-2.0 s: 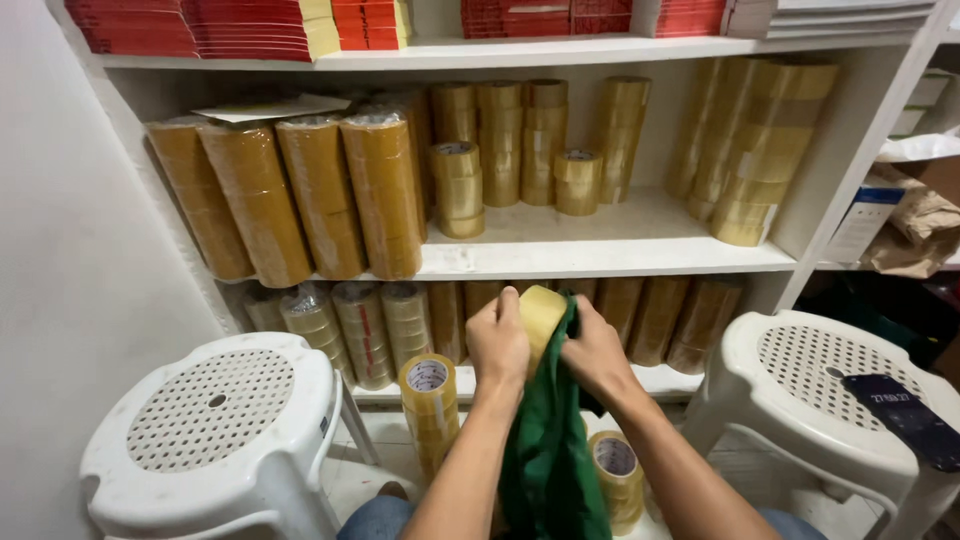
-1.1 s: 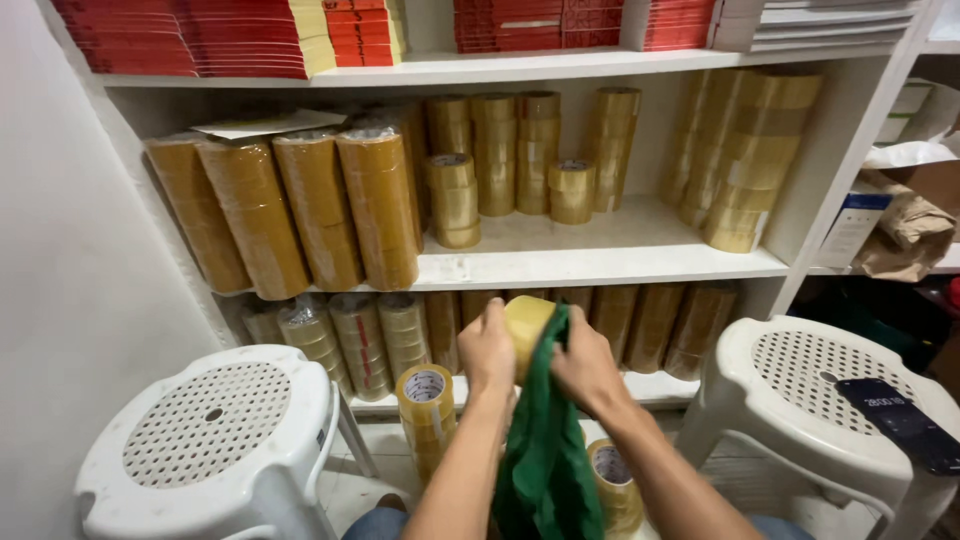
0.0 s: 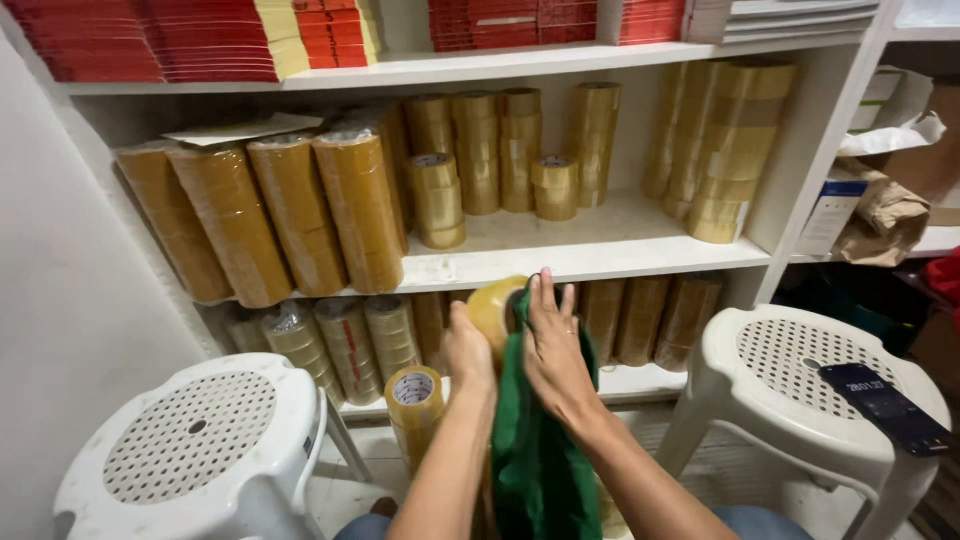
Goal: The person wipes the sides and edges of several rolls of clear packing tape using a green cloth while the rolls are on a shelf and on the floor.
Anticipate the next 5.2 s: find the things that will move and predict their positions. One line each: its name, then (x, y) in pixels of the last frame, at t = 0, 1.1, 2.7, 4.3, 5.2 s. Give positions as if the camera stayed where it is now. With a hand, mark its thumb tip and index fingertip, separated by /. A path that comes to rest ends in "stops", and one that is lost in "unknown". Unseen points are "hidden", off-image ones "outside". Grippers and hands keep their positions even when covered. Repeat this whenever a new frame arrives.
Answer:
green cloth: (540, 438) (542, 423) (585, 423) outside (594, 530)
clear packing tape roll: (499, 312) (505, 318) (542, 293) (499, 335) (568, 265)
left hand: (465, 302)/(490, 324) (471, 319)/(486, 334) (561, 335)/(556, 321) (524, 377)/(521, 348) (536, 514)/(535, 506)
right hand: (531, 340)/(533, 288) (531, 305)/(522, 289) (629, 302)/(619, 305) outside (600, 513)/(588, 468)

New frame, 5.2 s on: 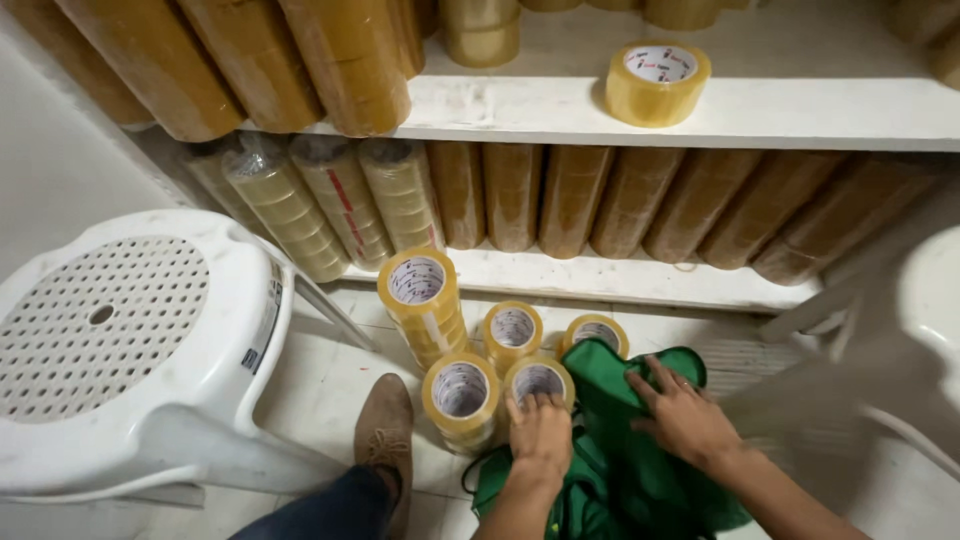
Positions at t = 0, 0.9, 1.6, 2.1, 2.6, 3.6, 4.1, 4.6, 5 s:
green cloth: (622, 450) (774, 405) (622, 418) (636, 407) (642, 420) (645, 417) (641, 428) stops
left hand: (555, 417)/(555, 406) (646, 380)/(583, 344) (638, 337)/(609, 259) (638, 331)/(604, 251) (608, 320)/(586, 221) (646, 325)/(634, 267) (591, 299)/(581, 252) (648, 313)/(614, 254) (640, 314)/(620, 250)
right hand: (634, 434)/(630, 380) outside (692, 268)/(662, 270) (678, 257)/(662, 249) (651, 299)/(626, 241) (675, 257)/(670, 282) (645, 298)/(653, 305) (693, 239)/(673, 252) (718, 244)/(686, 276)

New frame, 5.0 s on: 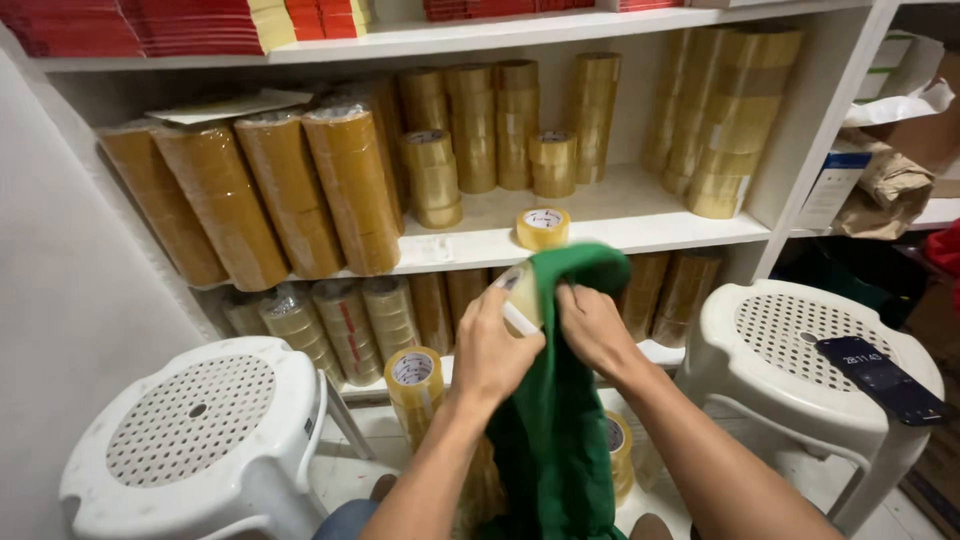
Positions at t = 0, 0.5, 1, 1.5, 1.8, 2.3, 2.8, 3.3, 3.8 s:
green cloth: (552, 408) (557, 403) (553, 407) (548, 397) (551, 397) (557, 385) (547, 393) (549, 403) (545, 404)
clear packing tape roll: (519, 300) (518, 304) (520, 302) (523, 300) (534, 298) (552, 296) (535, 300) (521, 305) hidden
left hand: (528, 338)/(513, 309) (524, 342)/(517, 300) (523, 342)/(515, 280) (534, 346)/(524, 303) (535, 345)/(526, 297) (559, 347)/(529, 294) (526, 341)/(521, 314) (520, 347)/(516, 312) (514, 342)/(506, 302)
right hand: (557, 301)/(555, 323) (556, 294)/(543, 303) (542, 297)/(536, 298) (569, 298)/(559, 311) (555, 304)/(547, 316) (588, 262)/(569, 279) (540, 319)/(530, 306) (554, 310)/(555, 326) (531, 328)/(525, 331)

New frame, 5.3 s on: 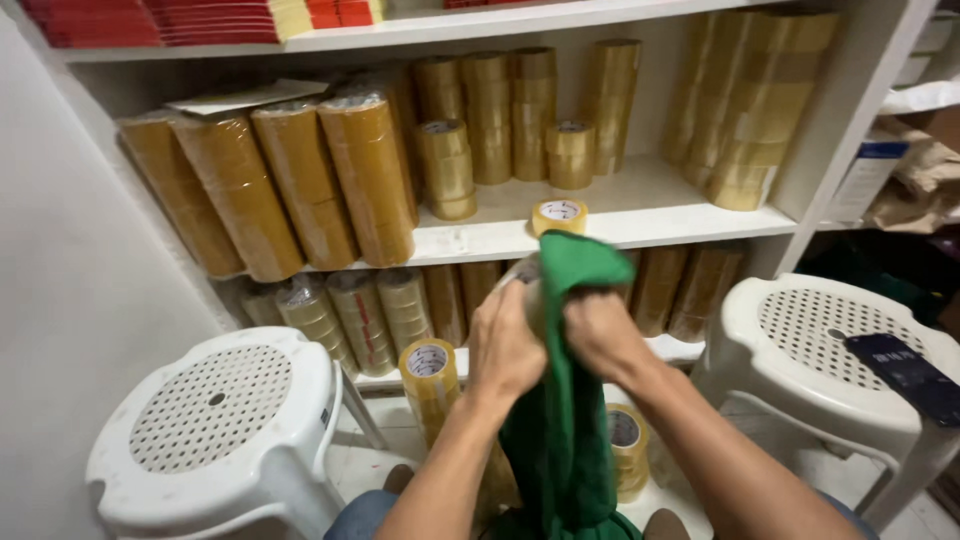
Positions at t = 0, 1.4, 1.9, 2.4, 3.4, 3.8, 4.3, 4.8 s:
clear packing tape roll: (526, 294) (550, 313) (511, 297) (512, 282) (531, 297) (531, 298) (562, 295) (529, 298)
left hand: (541, 336)/(533, 312) (574, 355)/(551, 302) (544, 324)/(541, 305) (523, 316)/(532, 309) (555, 348)/(537, 322) (559, 348)/(538, 324) (560, 348)/(548, 314) (529, 337)/(516, 316)
right hand: (565, 309)/(565, 329) (584, 287)/(573, 264) (546, 310)/(546, 284) (550, 314)/(543, 317) (574, 290)/(560, 314) (562, 289)/(552, 326) (591, 275)/(585, 296) (561, 324)/(543, 306)

